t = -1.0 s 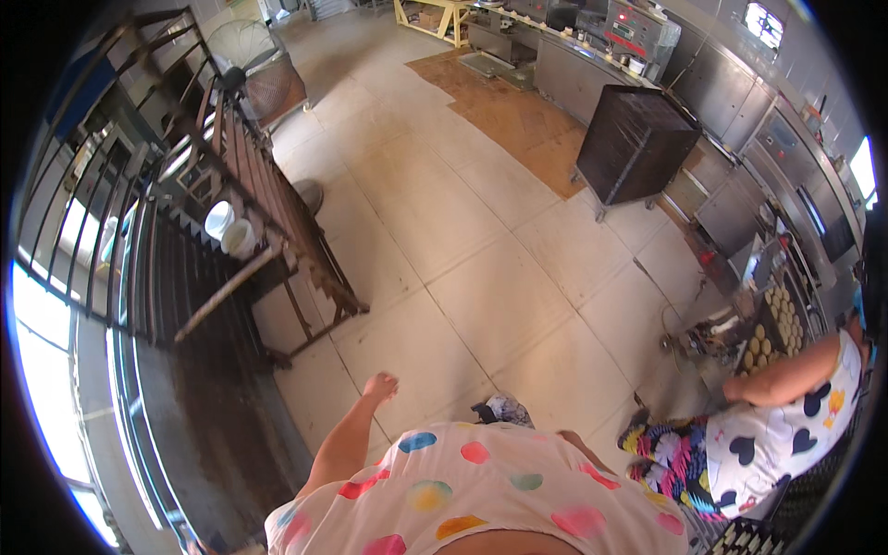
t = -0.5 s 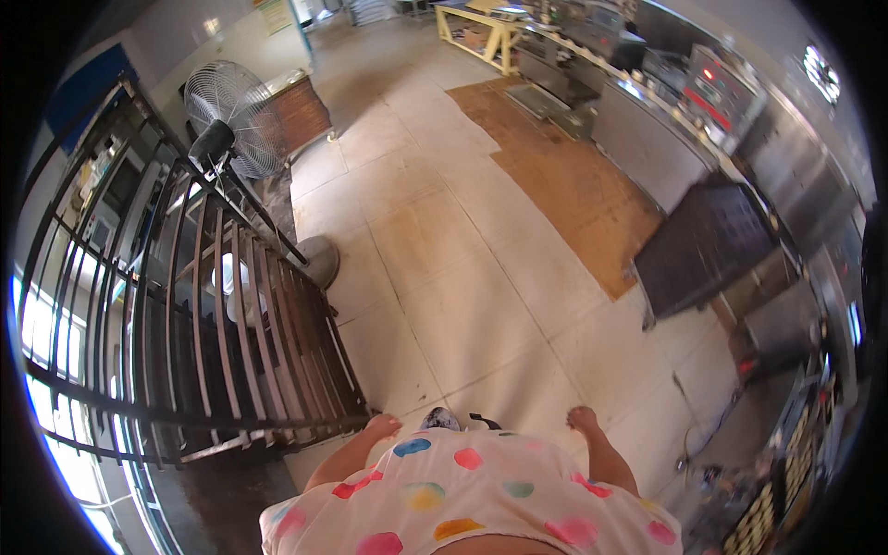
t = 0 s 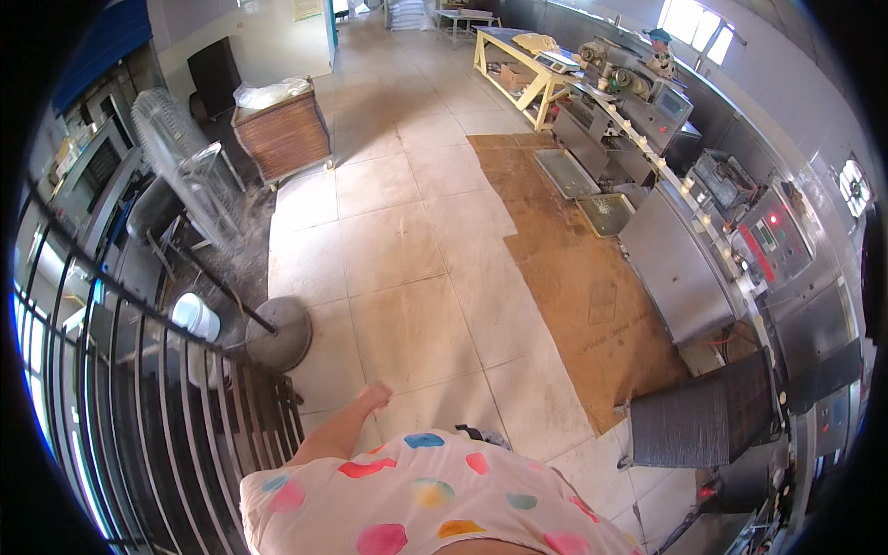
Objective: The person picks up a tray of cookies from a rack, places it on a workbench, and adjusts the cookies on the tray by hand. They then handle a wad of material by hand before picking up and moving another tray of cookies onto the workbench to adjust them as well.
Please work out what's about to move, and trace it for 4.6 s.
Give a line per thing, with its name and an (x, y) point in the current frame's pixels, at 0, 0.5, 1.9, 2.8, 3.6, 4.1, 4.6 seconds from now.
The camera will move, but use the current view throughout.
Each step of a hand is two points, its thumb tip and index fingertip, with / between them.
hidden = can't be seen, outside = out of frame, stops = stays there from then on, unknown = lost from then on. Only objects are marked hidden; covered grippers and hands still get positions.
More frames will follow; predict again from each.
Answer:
left hand: (391, 398)/(385, 403) (402, 272)/(394, 278) (363, 117)/(359, 121) (357, 70)/(354, 71) (373, 38)/(373, 39) (357, 42)/(355, 43) (373, 22)/(373, 23)
right hand: (529, 475)/(531, 474) (533, 319)/(536, 324) (439, 83)/(440, 86) (413, 55)/(414, 58) (411, 47)/(412, 48) (394, 29)/(394, 30) (399, 31)/(401, 32)

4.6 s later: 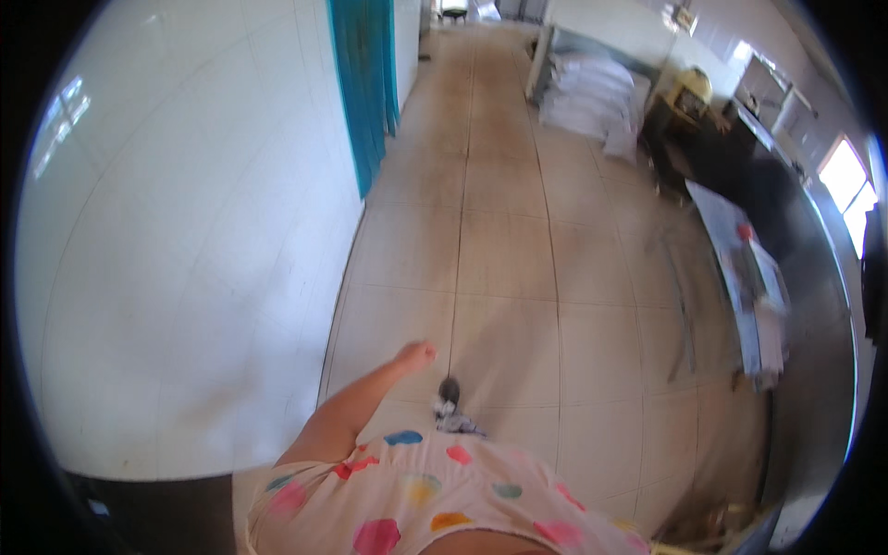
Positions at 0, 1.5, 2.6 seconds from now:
blue plastic strip curtain: (365, 86) (328, 35) (425, 17)
left hand: (433, 358)/(430, 359) (354, 60)/(344, 61) (294, 105)/(293, 109)
right hand: (528, 474)/(531, 477) (391, 68)/(388, 68) (358, 55)/(359, 57)

